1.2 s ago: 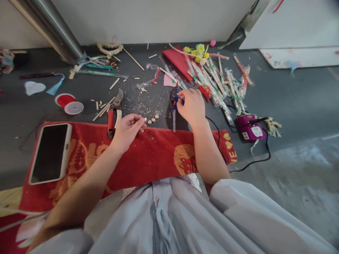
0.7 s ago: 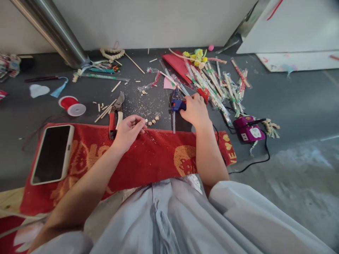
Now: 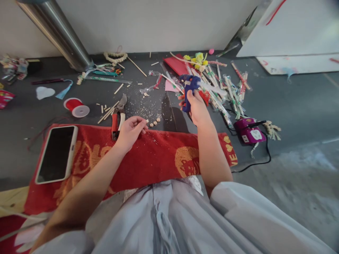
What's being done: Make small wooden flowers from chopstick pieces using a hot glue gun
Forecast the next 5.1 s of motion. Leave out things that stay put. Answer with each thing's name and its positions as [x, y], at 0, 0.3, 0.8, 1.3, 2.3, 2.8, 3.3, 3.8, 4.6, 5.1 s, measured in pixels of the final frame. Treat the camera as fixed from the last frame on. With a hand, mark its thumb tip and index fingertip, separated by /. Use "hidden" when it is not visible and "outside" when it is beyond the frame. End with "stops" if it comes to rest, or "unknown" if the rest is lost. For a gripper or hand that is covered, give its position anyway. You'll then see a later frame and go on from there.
blue hot glue gun: [189, 87] [169, 92] [154, 105] [153, 105] [157, 104] [177, 94] [163, 112] stops
small wooden flower piece: [147, 121] [141, 115] [133, 111] [134, 111] [133, 111] [134, 112] [135, 112] [134, 111] [135, 112] [137, 113]
left hand: [146, 120]/[145, 124] [142, 114]/[140, 119] [133, 107]/[130, 115] [135, 109]/[131, 116] [134, 108]/[130, 115] [135, 110]/[131, 116] [135, 112]/[133, 116] [133, 112]/[131, 116] [135, 113]/[134, 117] [137, 113]/[135, 118]
right hand: [186, 88]/[181, 93] [174, 94]/[170, 108] [163, 108]/[164, 121] [162, 109]/[166, 122] [164, 108]/[164, 120] [180, 103]/[183, 98] [181, 106]/[178, 100] [157, 87]/[158, 87] [157, 91]/[156, 93] [147, 96]/[146, 98]

